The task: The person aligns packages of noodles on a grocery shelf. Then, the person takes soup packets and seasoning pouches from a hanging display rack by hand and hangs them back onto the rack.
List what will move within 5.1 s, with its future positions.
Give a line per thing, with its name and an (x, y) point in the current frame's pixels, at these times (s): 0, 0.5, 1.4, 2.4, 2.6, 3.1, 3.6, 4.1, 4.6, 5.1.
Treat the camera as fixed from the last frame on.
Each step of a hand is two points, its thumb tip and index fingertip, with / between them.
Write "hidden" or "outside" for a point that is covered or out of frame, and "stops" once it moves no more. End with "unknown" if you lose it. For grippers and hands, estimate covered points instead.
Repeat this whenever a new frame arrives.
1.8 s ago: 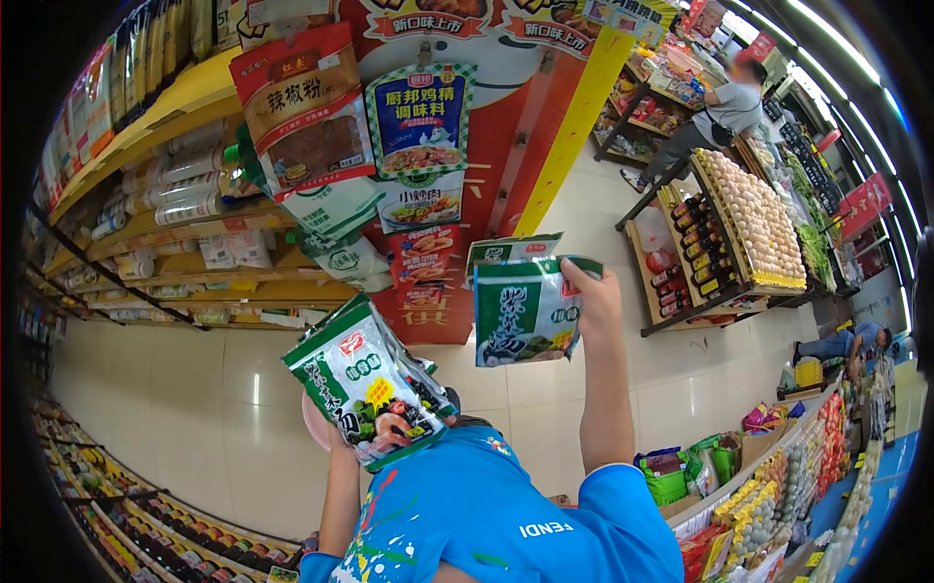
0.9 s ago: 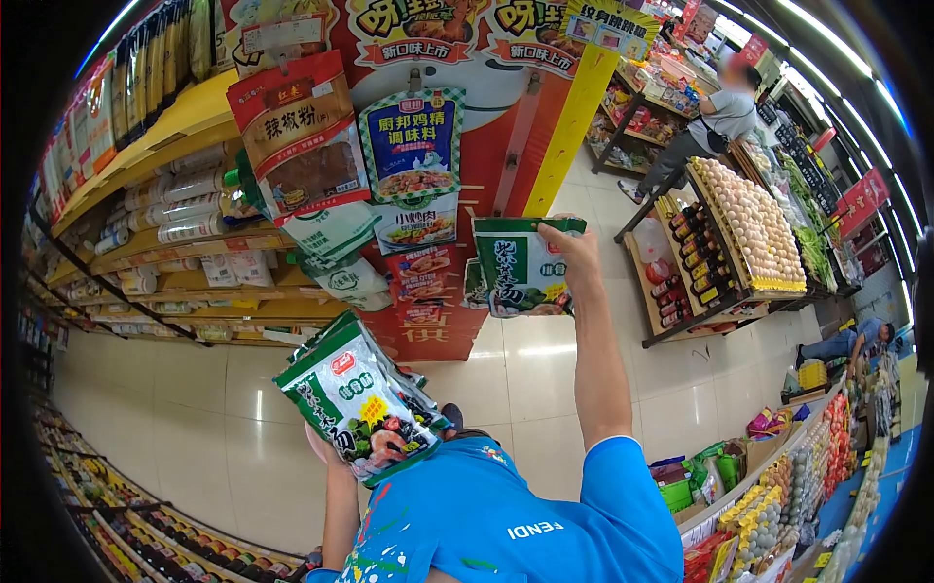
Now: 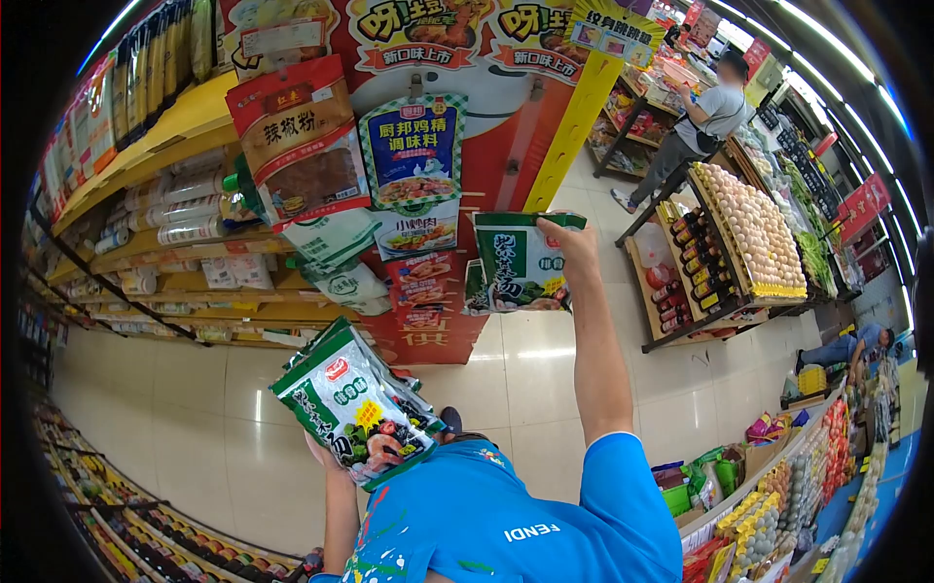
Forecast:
green and white seaweed soup packet: (527, 262) (525, 260) (521, 258) (515, 255) (515, 254) (517, 259) (516, 259) (516, 262) (514, 264) (507, 269)
left hand: (314, 412)/(317, 396) (318, 411)/(322, 394) (321, 411)/(327, 394) (329, 415)/(337, 396) (330, 415)/(339, 395) (331, 415)/(340, 395) (332, 415)/(344, 394) (335, 417)/(347, 395) stops

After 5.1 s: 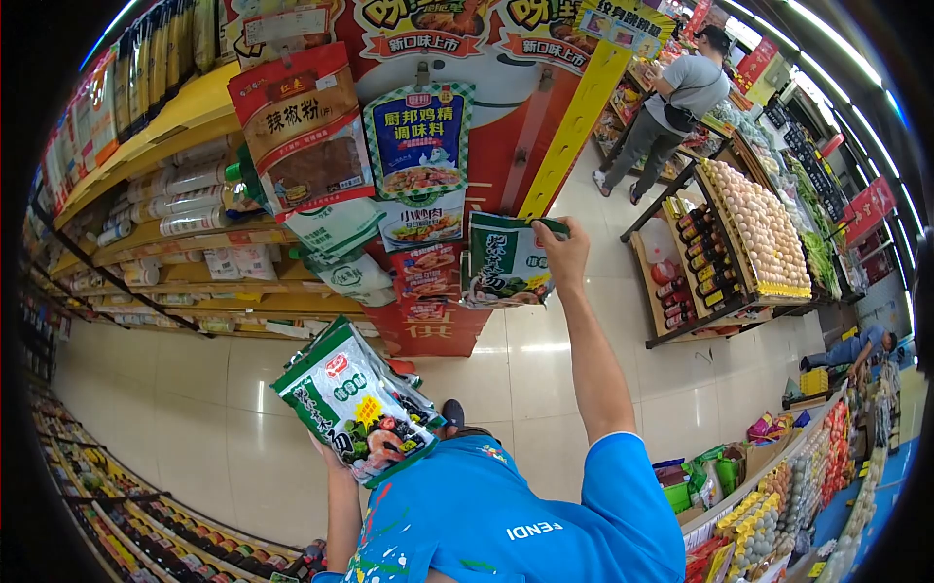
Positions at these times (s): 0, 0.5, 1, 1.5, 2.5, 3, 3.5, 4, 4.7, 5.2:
green and white seaweed soup packet: (355, 405) (353, 405) (348, 413) (349, 428) (425, 395) (507, 277) (513, 245) (508, 239) stops
green and white seaweed soup packet: hidden hidden hidden (342, 362) (352, 382) (352, 397) stops
left hand: (338, 410)/(355, 388) (334, 408)/(350, 385) (328, 412)/(343, 393) (338, 404)/(351, 389) (330, 403)/(328, 384) (327, 420)/(314, 400) (326, 422)/(315, 403) (320, 420)/(319, 402) unknown
right hand: (536, 225)/(544, 227) (506, 277)/(522, 258) (368, 373)/(385, 333) (361, 376)/(367, 351) (520, 362)/(510, 358) (557, 247)/(551, 236) (558, 204)/(555, 197) (551, 196)/(550, 192) (555, 196)/(550, 188) (547, 197)/(539, 188)

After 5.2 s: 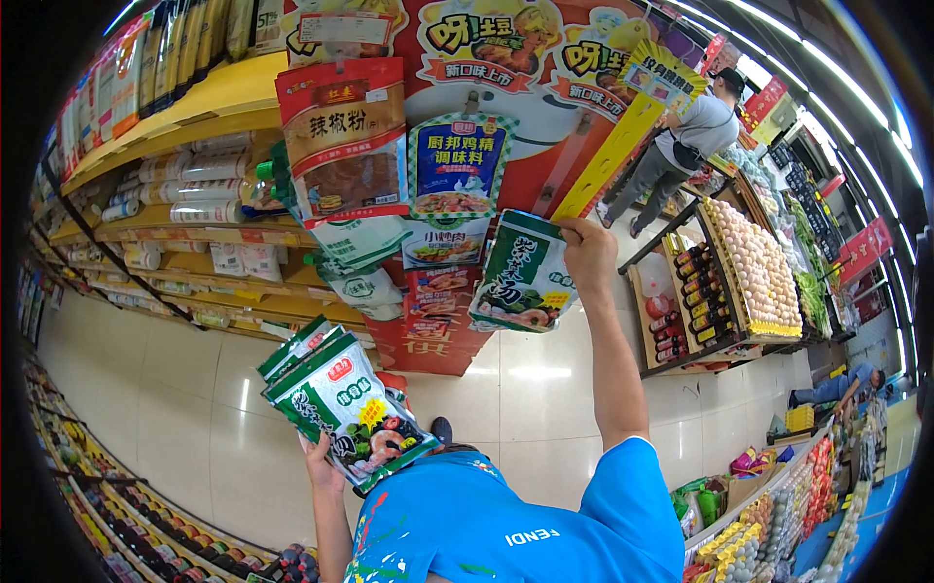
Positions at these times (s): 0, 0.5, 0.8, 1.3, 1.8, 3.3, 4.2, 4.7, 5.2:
green and white seaweed soup packet: (350, 410) (351, 411) (351, 411) (352, 415) (371, 408) (498, 320) (541, 271) stops
left hand: (326, 433)/(316, 413) (326, 433)/(321, 415) (327, 433)/(319, 413) (328, 437)/(315, 417) (347, 427)/(335, 405) (330, 421)/(348, 406) (324, 426)/(333, 408) unknown
right hand: (568, 232)/(561, 223) (567, 234)/(558, 225) (570, 232)/(560, 225) (567, 244)/(572, 229) (438, 352)/(442, 327) (565, 301)/(559, 295) (587, 219)/(588, 212) (590, 217)/(590, 209) (590, 216)/(582, 209)

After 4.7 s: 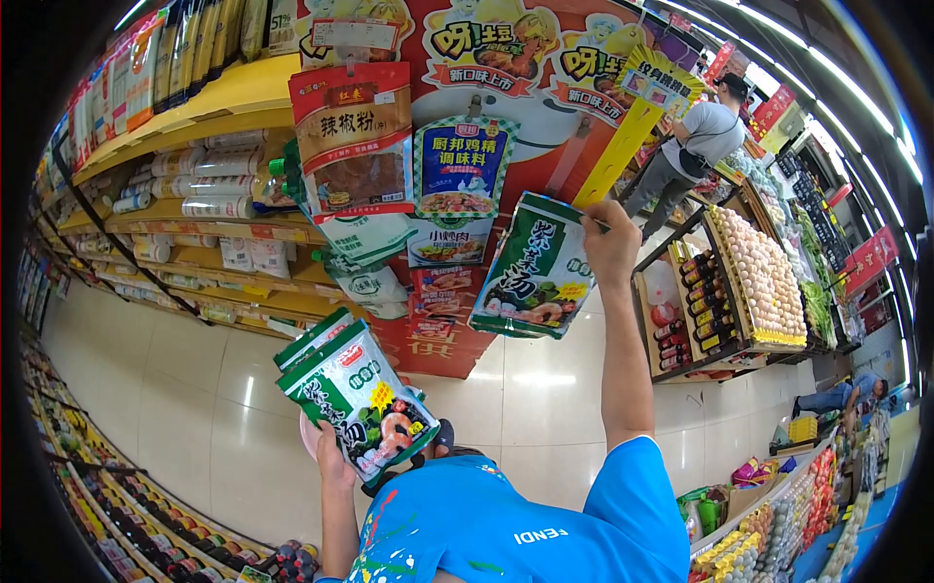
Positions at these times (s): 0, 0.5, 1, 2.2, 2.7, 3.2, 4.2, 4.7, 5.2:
green and white seaweed soup packet: (360, 402) (359, 401) (357, 400) (414, 427) (547, 292) (558, 254) (554, 249) (553, 249) (548, 264)
green and white seaweed soup packet: hidden hidden hidden (374, 348) (364, 369) (358, 374) stops
right hand: (590, 218)/(590, 211) (590, 218)/(583, 211) (551, 256)/(554, 244) (464, 387)/(454, 379) (627, 268)/(629, 263) (613, 201)/(611, 193) (610, 193)/(607, 184) (609, 200)/(602, 183) (605, 215)/(601, 198)

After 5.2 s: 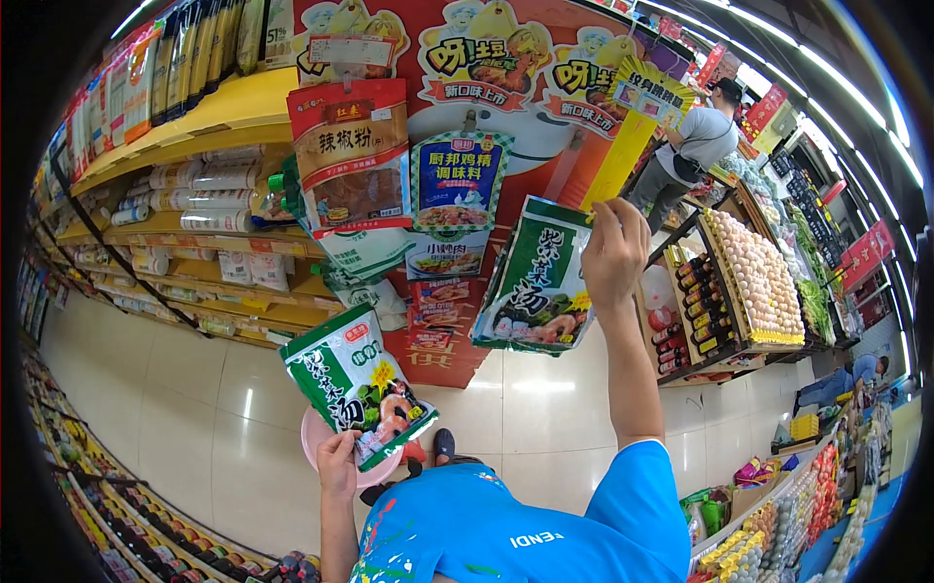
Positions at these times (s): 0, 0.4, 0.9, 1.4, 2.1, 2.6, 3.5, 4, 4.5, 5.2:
green and white seaweed soup packet: (359, 386) (388, 382) (432, 410) (536, 321) (572, 254) (571, 251) (567, 251) (559, 259) (570, 246) (570, 239)
left hand: (348, 434)/(355, 432) (373, 451)/(380, 448) (410, 471)/(415, 463) (394, 459)/(402, 443) (356, 447)/(361, 440) (345, 470)/(349, 466) (347, 501)/(351, 499) (350, 504)/(354, 501) unknown
right hand: (599, 225)/(595, 209) (462, 338)/(467, 289) (465, 362)/(457, 352) (609, 288)/(605, 278) (615, 184)/(620, 178) (622, 185)/(617, 174) (614, 183)/(613, 175) (617, 194)/(615, 181) (620, 178)/(621, 175) (617, 172)/(620, 167)

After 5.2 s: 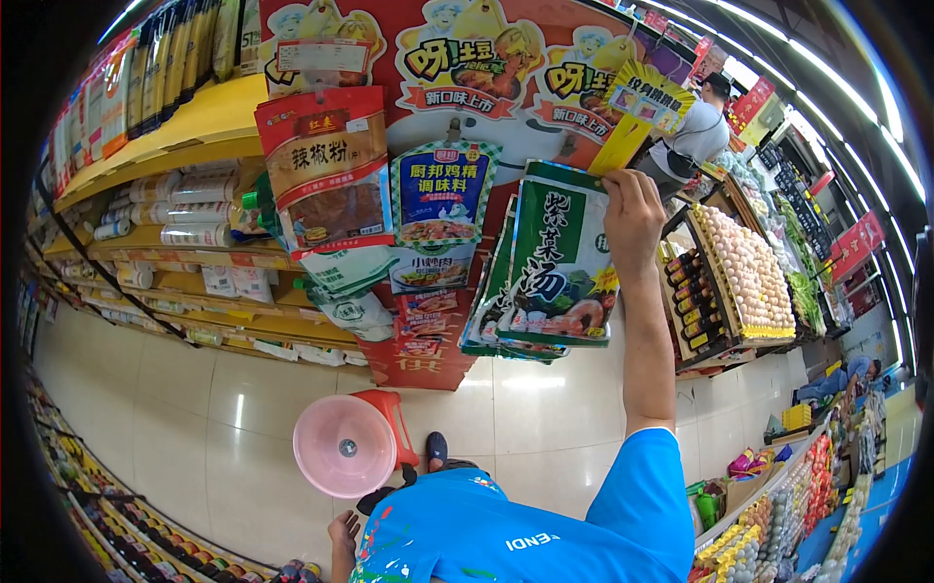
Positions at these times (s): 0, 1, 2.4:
green and white seaweed soup packet: (562, 255) (557, 268) (499, 283)
left hand: (346, 513)/(349, 510) (347, 511)/(352, 508) (220, 496)/(223, 494)
right hand: (611, 181)/(614, 176) (613, 213)/(615, 201) (366, 417)/(382, 397)

